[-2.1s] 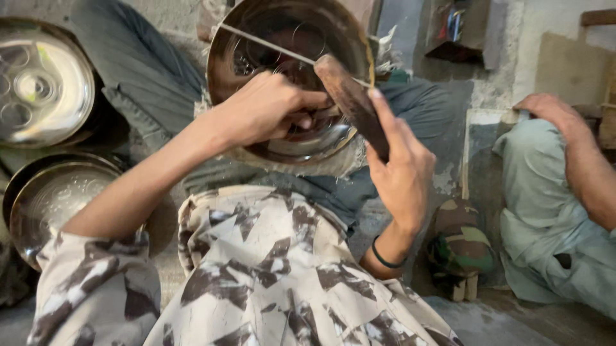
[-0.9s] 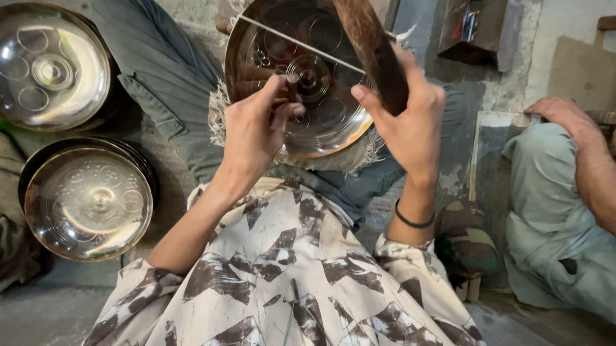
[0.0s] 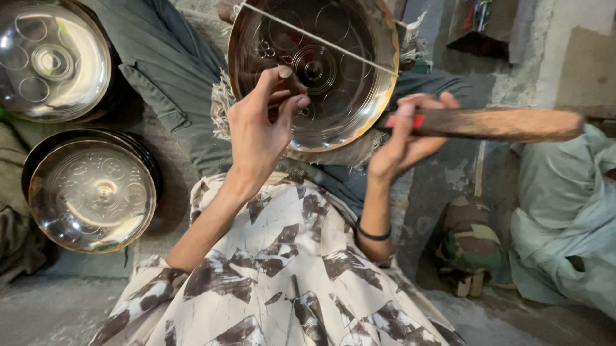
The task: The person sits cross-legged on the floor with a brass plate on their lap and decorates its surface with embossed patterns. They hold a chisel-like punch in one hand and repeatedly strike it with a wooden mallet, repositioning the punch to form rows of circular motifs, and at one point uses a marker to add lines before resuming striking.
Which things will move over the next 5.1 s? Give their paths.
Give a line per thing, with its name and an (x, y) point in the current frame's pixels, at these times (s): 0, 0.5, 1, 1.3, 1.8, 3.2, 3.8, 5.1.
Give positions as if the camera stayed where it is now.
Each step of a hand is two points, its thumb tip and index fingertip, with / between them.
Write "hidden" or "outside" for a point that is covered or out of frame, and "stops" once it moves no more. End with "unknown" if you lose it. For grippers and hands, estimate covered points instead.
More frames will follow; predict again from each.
wooden mallet stick: (481, 123) (443, 41) (314, 23) (326, 44) (356, 80) (450, 149) (439, 73) (331, 43)
metal punch: (283, 82) (291, 81) (299, 80) (297, 83) hidden (326, 93) (317, 80) (283, 89)
left hand: (296, 95)/(290, 70) (298, 97)/(290, 76) (294, 99)/(295, 84) (289, 99)/(297, 80) (294, 111)/(315, 77) (317, 114)/(333, 88) (298, 102)/(312, 82) (289, 99)/(285, 85)
right hand: (407, 107)/(448, 95) (387, 55)/(426, 25) (356, 56)/(349, 1) (376, 82)/(353, 25) (386, 98)/(385, 50) (402, 137)/(431, 129) (417, 89)/(449, 78) (384, 67)/(373, 18)

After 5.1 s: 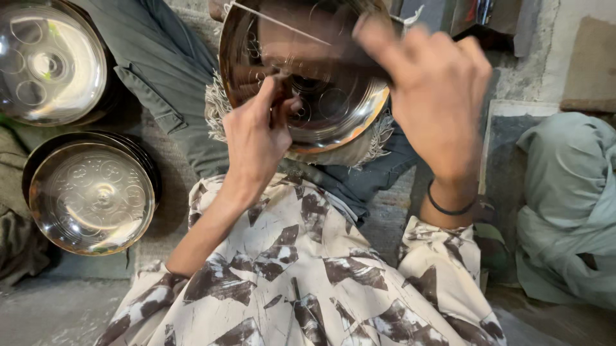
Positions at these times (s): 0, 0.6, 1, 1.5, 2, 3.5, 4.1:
wooden mallet stick: (327, 40) (288, 23) (322, 66) (430, 117) (461, 116) (419, 104) (404, 91)
metal punch: (280, 88) (267, 94) (268, 101) (325, 83) (346, 113) (343, 108) (339, 97)
left hand: (287, 98)/(283, 84) (290, 103)/(275, 95) (280, 103)/(275, 98) (319, 102)/(330, 82) (327, 116)/(349, 110) (317, 107)/(350, 98) (316, 101)/(349, 87)
right hand: (383, 64)/(370, 13) (403, 50)/(341, 6) (386, 74)/(365, 22) (393, 120)/(407, 113) (399, 149)/(428, 139) (382, 142)/(423, 116) (384, 131)/(424, 99)

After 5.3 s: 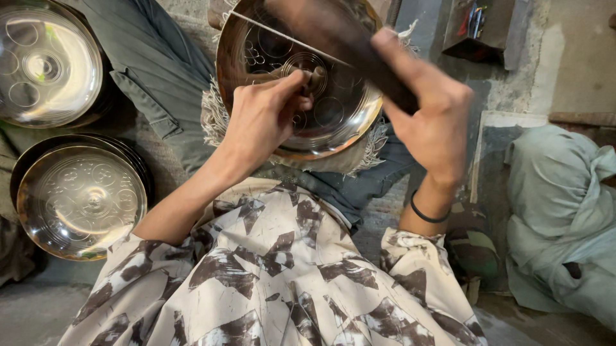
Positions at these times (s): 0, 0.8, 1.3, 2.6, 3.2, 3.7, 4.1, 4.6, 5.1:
wooden mallet stick: (348, 43) (415, 53) (401, 73) (447, 81) (400, 68) (363, 68) (420, 74) (394, 85) (401, 99)
metal punch: (312, 81) (222, 86) (214, 107) (340, 84) (341, 92) (339, 92) (340, 94) (337, 96) (336, 104)
left hand: (291, 103)/(305, 79) (238, 85)/(227, 70) (235, 107)/(219, 99) (325, 104)/(332, 82) (325, 102)/(342, 85) (315, 101)/(340, 84) (320, 104)/(341, 87) (319, 101)/(325, 86) (319, 105)/(343, 94)
right hand: (375, 90)/(379, 38) (383, 88)/(413, 79) (377, 119)/(403, 112) (400, 130)/(452, 108) (398, 111)/(434, 75) (377, 109)/(397, 73) (380, 118)/(416, 84) (367, 132)/(416, 101) (370, 143)/(421, 120)

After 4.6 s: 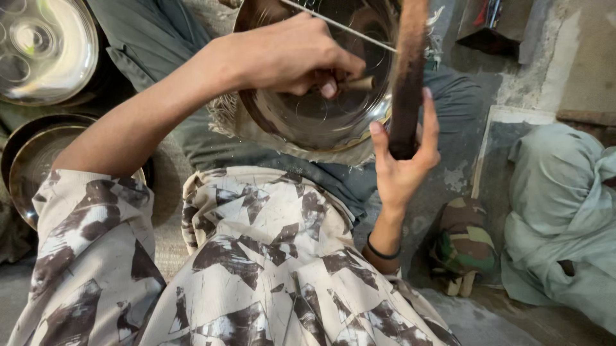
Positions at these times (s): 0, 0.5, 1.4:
wooden mallet stick: (408, 75) (413, 90) (469, 23)
metal punch: (348, 85) (347, 94) (331, 51)
left hand: (328, 89)/(337, 74) (329, 93)/(355, 82) (296, 75)/(328, 45)
right hand: (376, 124)/(429, 93) (378, 135)/(432, 113) (406, 63)/(472, 6)

